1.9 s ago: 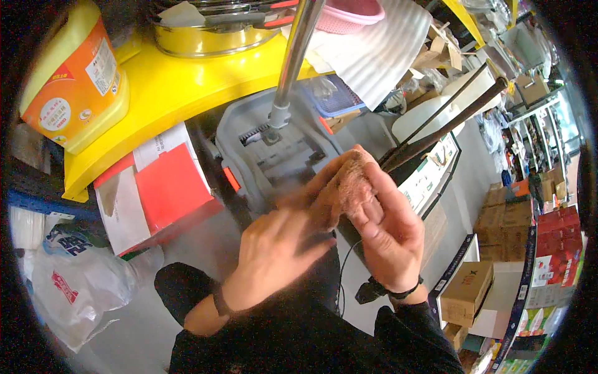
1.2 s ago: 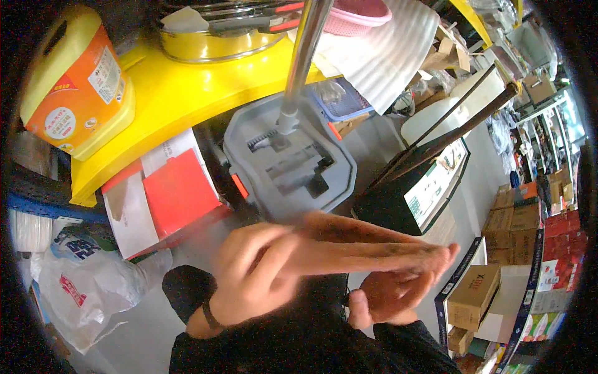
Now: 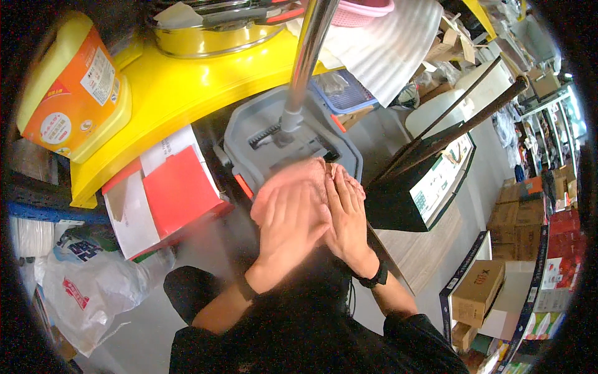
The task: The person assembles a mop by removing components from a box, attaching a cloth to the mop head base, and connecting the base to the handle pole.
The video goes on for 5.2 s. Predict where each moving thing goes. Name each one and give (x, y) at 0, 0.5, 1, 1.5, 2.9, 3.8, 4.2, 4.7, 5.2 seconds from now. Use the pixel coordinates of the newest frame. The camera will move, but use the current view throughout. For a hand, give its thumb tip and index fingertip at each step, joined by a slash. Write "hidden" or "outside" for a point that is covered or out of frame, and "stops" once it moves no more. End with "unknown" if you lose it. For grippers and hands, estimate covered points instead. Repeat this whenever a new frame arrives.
pink cleaning cloth: (306, 185) (301, 188) (286, 188) (273, 186) (276, 193) (274, 182) (273, 176) (279, 180) (315, 172)
left hand: (325, 224)/(305, 186) (324, 226)/(303, 187) (312, 218)/(289, 179) (276, 190)/(247, 161) (269, 189)/(242, 161) (270, 178)/(249, 143) (253, 179)/(236, 147) (305, 201)/(303, 174) (333, 185)/(316, 160)
right hand: (321, 206)/(332, 175) (321, 221)/(321, 192) (304, 230)/(301, 206) (293, 221)/(298, 189) (246, 171)/(249, 153) (270, 231)/(281, 184) (258, 222)/(271, 183) (321, 222)/(317, 205) (362, 168)/(354, 161)

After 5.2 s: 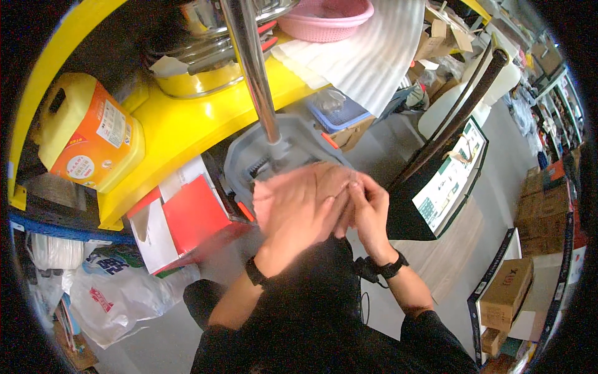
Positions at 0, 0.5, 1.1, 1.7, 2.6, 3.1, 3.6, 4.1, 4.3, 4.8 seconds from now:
pink cleaning cloth: (310, 192) (316, 174) (317, 174) (332, 180) (321, 163) (324, 157) (313, 164) (316, 161) (303, 161) (317, 162)
left hand: (327, 202)/(312, 180) (339, 214)/(319, 177) (342, 221)/(323, 181) (337, 226)/(325, 181) (332, 225)/(323, 179) (338, 223)/(321, 176) (338, 211)/(311, 172) (335, 207)/(304, 169) stops
right hand: (355, 183)/(348, 177) (324, 172)/(316, 148) (312, 152)/(298, 127) (337, 160)/(328, 141) (322, 157)/(312, 140) (334, 149)/(332, 138) (328, 187)/(312, 174) (305, 171)/(294, 153) (318, 184)/(301, 162) (311, 168)/(298, 153)

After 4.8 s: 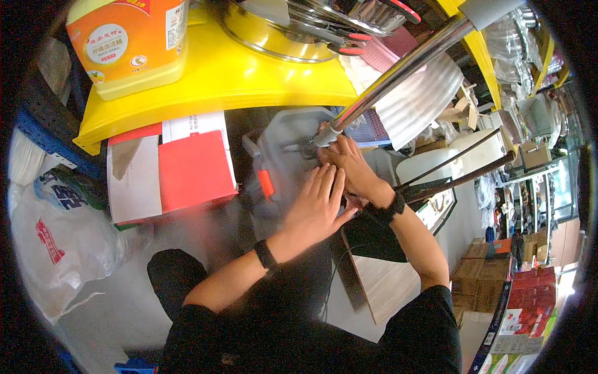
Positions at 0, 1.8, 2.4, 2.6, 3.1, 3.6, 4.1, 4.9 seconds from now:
pink cleaning cloth: (336, 166) (325, 160) (324, 158) (318, 158) (319, 163) (317, 155) (309, 159) (309, 166)
left hand: (356, 210)/(341, 170) (353, 215)/(337, 177) (351, 214)/(336, 178) (348, 211)/(328, 177) (348, 210)/(332, 184) (347, 207)/(343, 174) (345, 207)/(334, 172) (343, 217)/(345, 174)
right hand: (330, 170)/(322, 151) (329, 182)/(322, 161) (322, 182)/(316, 163) (317, 182)/(309, 159) (323, 186)/(311, 161) (321, 169)/(314, 149) (306, 185)/(299, 156) (308, 195)/(299, 169)

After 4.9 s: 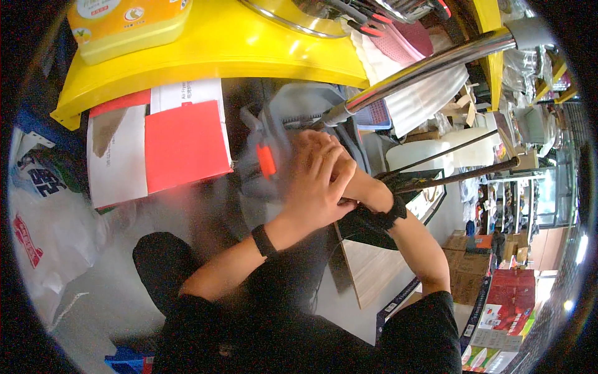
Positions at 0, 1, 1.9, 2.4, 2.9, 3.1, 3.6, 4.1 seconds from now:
pink cleaning cloth: (310, 145) (347, 166) (315, 183) (314, 180) (343, 192) (322, 164) (291, 167) (357, 221)
left hand: (344, 201)/(351, 157) (300, 216)/(310, 211) (298, 222)/(305, 209) (302, 215)/(306, 211) (302, 225)/(306, 208) (305, 223)/(302, 198) (297, 217)/(295, 197) (309, 234)/(317, 218)
right hand: (308, 176)/(300, 147) (346, 186)/(351, 169) (291, 124)/(295, 119) (291, 139)/(283, 135) (341, 178)/(328, 168) (319, 138)/(312, 124) (283, 157)/(278, 141) (382, 192)/(372, 186)

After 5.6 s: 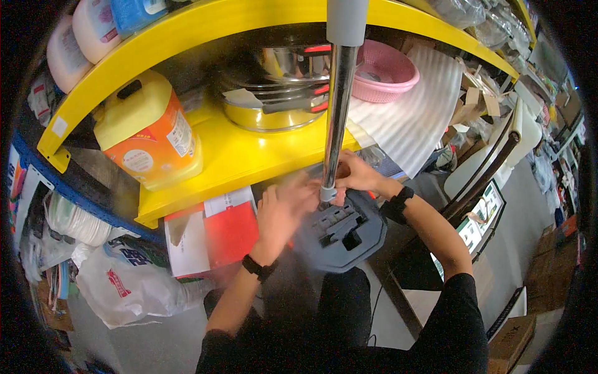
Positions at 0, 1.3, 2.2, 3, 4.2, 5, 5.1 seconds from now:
pink cleaning cloth: (313, 192) (307, 183) (337, 191) (379, 193) (317, 195) (293, 199) (293, 209)
left hand: (303, 202)/(288, 191) (291, 192)/(283, 192) (295, 190)/(283, 185) (302, 193)/(297, 184) (323, 199)/(294, 170) (290, 216)/(279, 200) (292, 229)/(282, 212)
right hand: (332, 183)/(326, 161) (310, 193)/(300, 193) (335, 194)/(329, 188) (375, 169)/(377, 165) (306, 191)/(294, 178) (389, 235)/(387, 231) (386, 253)/(385, 254)

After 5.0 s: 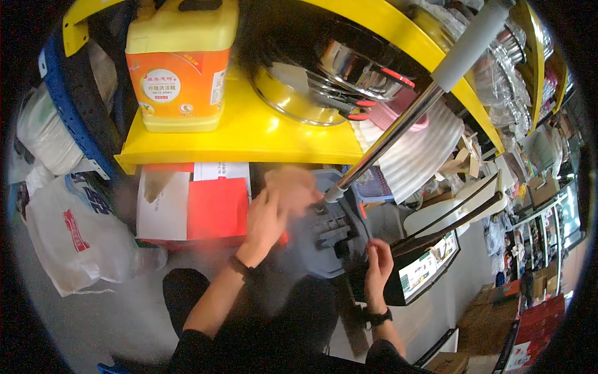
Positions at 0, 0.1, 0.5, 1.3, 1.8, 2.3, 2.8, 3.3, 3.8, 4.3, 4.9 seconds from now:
pink cleaning cloth: (292, 190) (290, 199) (264, 236) (271, 228) (267, 218) (310, 218) (307, 222) (310, 220) (310, 221) (309, 222) (304, 224)
left hand: (284, 206)/(278, 186) (283, 219)/(279, 199) (247, 234)/(248, 229) (258, 230)/(260, 220) (259, 221)/(265, 203) (328, 215)/(318, 202) (330, 212)/(317, 200) (334, 217)/(328, 204) (336, 217)/(327, 205) (338, 218)/(336, 206) (333, 211)/(330, 208)
right hand: (372, 245)/(370, 242) (365, 261)/(363, 262) (428, 355)/(407, 340) outside (358, 145)/(376, 134) (376, 126)/(371, 148) (373, 127)/(371, 152) (385, 134)/(384, 161) (379, 141)/(385, 164) (403, 135)/(401, 157) (387, 150)/(393, 167)

